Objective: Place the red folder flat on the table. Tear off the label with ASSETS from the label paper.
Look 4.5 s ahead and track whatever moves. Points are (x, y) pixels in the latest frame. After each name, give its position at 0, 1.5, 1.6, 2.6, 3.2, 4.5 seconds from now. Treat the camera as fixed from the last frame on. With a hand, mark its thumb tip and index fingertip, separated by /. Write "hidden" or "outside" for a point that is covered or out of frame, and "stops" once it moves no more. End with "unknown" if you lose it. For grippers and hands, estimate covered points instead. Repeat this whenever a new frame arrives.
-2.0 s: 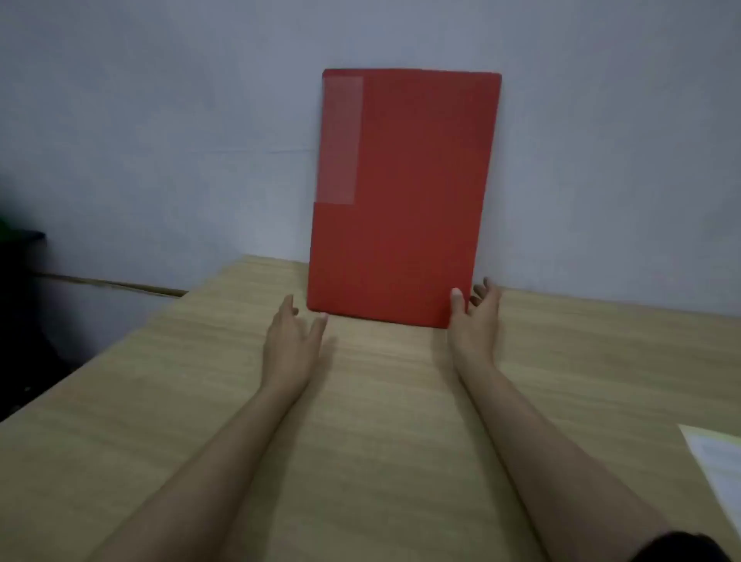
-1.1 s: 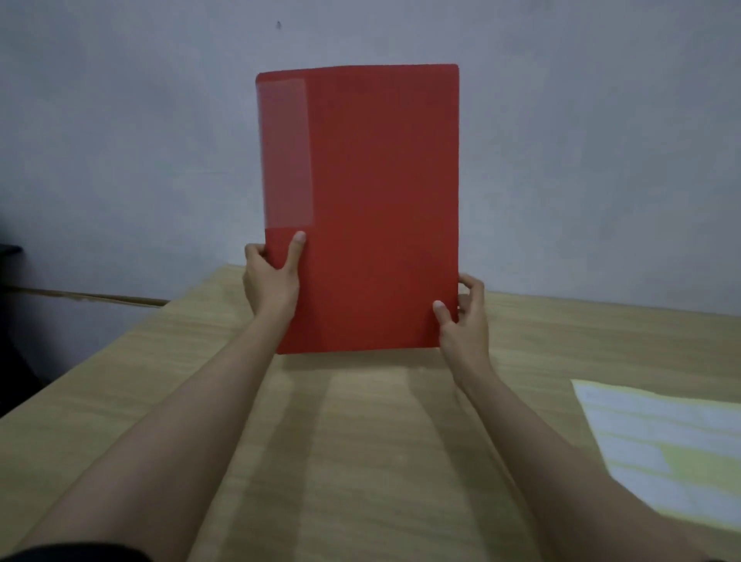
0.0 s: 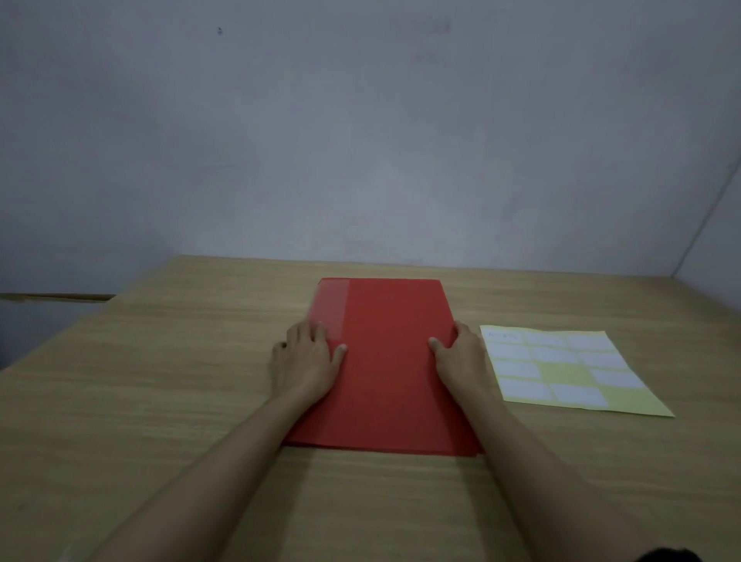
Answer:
red folder: (383, 353) (347, 361) stops
yellow sheet of white labels: (563, 366) (563, 366) (563, 366) (543, 380) (549, 381) (549, 375)
left hand: (344, 340)/(319, 321) (491, 333)/(479, 316) (497, 333)/(483, 314) (482, 318)/(488, 309) (490, 315)/(493, 312) (477, 322)/(474, 314)
right hand: (433, 336)/(451, 323) (528, 335)/(527, 326) (527, 342)/(528, 333) (524, 341)/(526, 327) (515, 336)/(517, 320) (483, 322)/(482, 318)

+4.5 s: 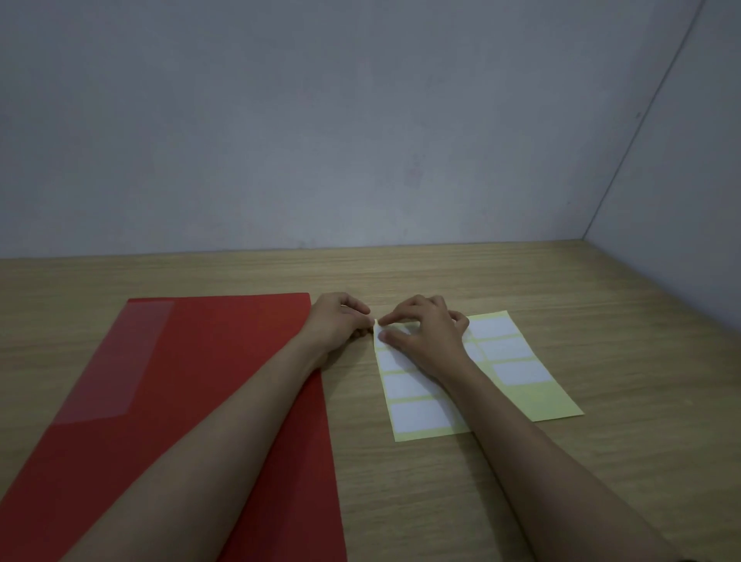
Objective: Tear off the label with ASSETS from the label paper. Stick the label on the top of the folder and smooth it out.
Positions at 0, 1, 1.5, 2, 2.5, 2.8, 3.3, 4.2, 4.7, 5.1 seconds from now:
white ASSETS label: (397, 329) (397, 329) (396, 326) (396, 327) (411, 318) (426, 313) (407, 334) (313, 310) (278, 309) (286, 279)
left hand: (372, 325)/(369, 314) (375, 325)/(363, 313) (374, 330)/(374, 319) (383, 350)/(377, 321) (387, 353)/(375, 323) (387, 354)/(375, 324) (380, 299)/(383, 301) (279, 304)/(280, 302) (231, 309)/(235, 305) (233, 277)/(237, 267)
right hand: (378, 326)/(378, 320) (375, 325)/(378, 323) (377, 322)/(377, 322) (379, 323)/(378, 324) (405, 300)/(406, 303) (440, 290)/(446, 293) (416, 307)/(418, 310) (341, 320)/(340, 321) (290, 306)/(289, 312) (293, 275)/(292, 279)

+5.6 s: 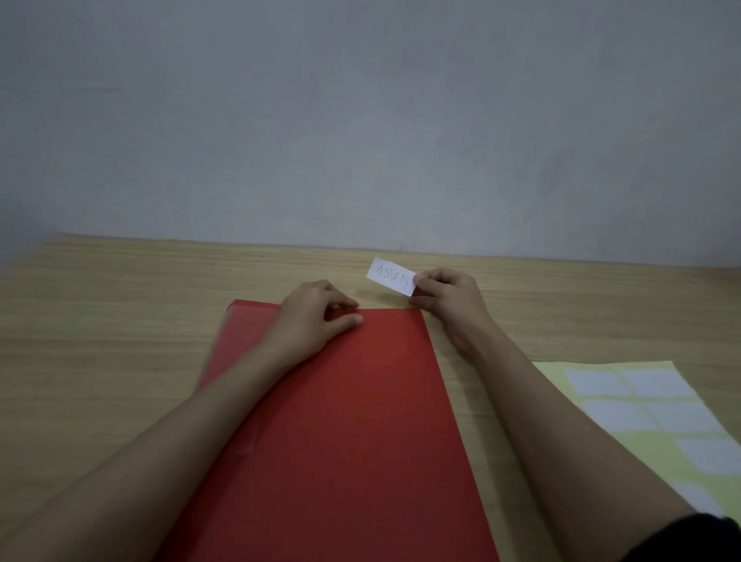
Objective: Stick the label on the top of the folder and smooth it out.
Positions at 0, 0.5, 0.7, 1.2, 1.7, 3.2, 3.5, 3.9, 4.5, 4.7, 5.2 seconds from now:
white ASSETS label: (391, 277) (396, 308) (398, 311) (395, 310) (390, 319) stops
left hand: (363, 317)/(359, 306) (379, 343)/(363, 309) (379, 347)/(361, 310) (371, 361)/(358, 311) (373, 361)/(360, 309) (374, 360)/(369, 315) stops
right hand: (413, 280)/(412, 285) (418, 302)/(419, 307) (418, 306)/(418, 310) (416, 306)/(415, 305) (407, 310)/(409, 314) (408, 312)/(411, 316) (407, 314)/(412, 319) (406, 312)/(416, 319) (407, 315)/(409, 318) (406, 320)/(408, 321) (404, 323)/(410, 321)

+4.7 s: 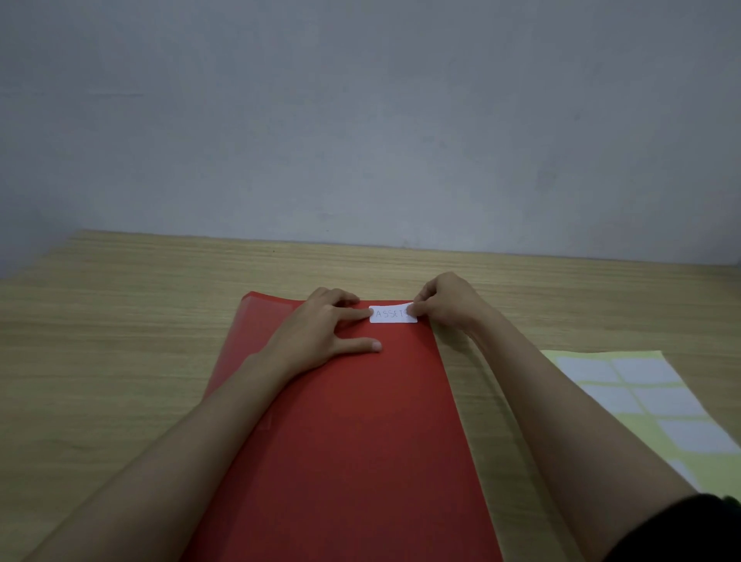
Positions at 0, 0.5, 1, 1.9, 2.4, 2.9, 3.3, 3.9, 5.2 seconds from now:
left hand: (378, 346)/(374, 308) (380, 348)/(374, 309) (379, 346)/(373, 308) (382, 350)/(362, 292) (381, 347)/(374, 306) stops

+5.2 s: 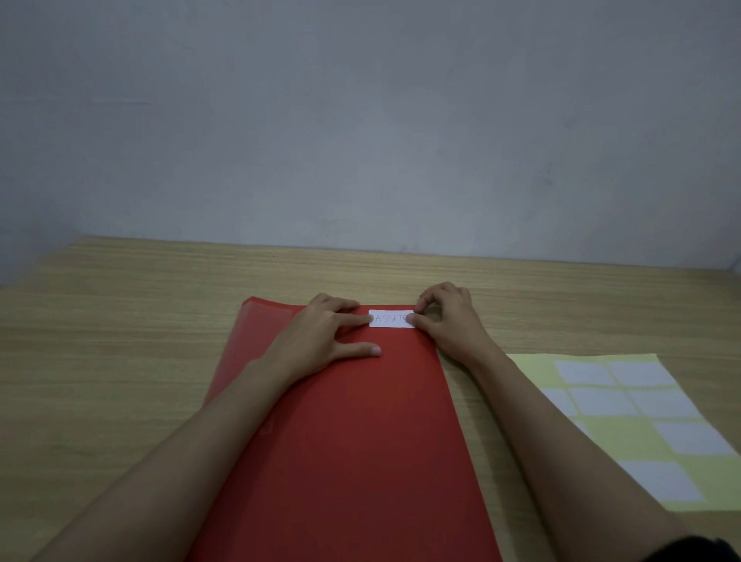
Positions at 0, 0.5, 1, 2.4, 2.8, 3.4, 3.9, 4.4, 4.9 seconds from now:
left hand: (379, 352)/(371, 315) (379, 352)/(377, 321) (387, 361)/(387, 322) (390, 359)/(377, 304) (393, 353)/(375, 310) (400, 366)/(370, 315) (402, 369)/(372, 308) (405, 370)/(379, 318) (404, 395)/(377, 324)
right hand: (408, 317)/(415, 313) (410, 321)/(408, 318) (399, 343)/(393, 324) (395, 343)/(397, 307) (399, 346)/(409, 327) (391, 344)/(380, 310) (389, 338)/(398, 305) (398, 350)/(406, 326) (421, 370)/(423, 330)

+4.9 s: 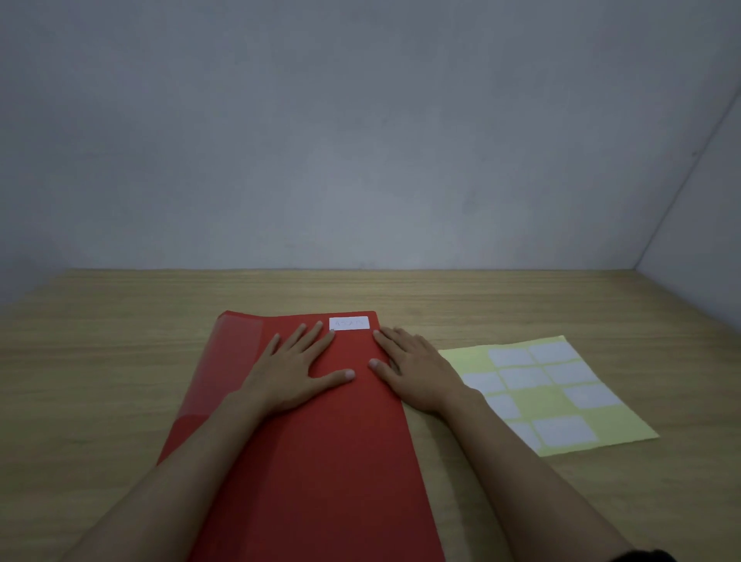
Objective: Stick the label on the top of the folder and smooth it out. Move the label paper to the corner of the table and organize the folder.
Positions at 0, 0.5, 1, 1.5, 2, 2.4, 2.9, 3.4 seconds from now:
yellow sheet of white labels: (534, 390) (534, 390) (540, 395) (543, 395) (578, 344) (615, 296) (622, 294) (622, 294)
left hand: (352, 374)/(335, 326) (323, 392)/(315, 370) (463, 376)/(439, 343) (484, 367)/(473, 348) (532, 335)/(522, 312) (563, 301)/(549, 281) (526, 305)/(518, 299) (294, 357)/(290, 339)
right hand: (371, 360)/(375, 329) (394, 390)/(389, 368) (506, 389)/(509, 367) (505, 384)/(509, 359) (566, 348)/(565, 339) (593, 304)/(604, 293) (555, 313)/(551, 308) (367, 375)/(378, 353)

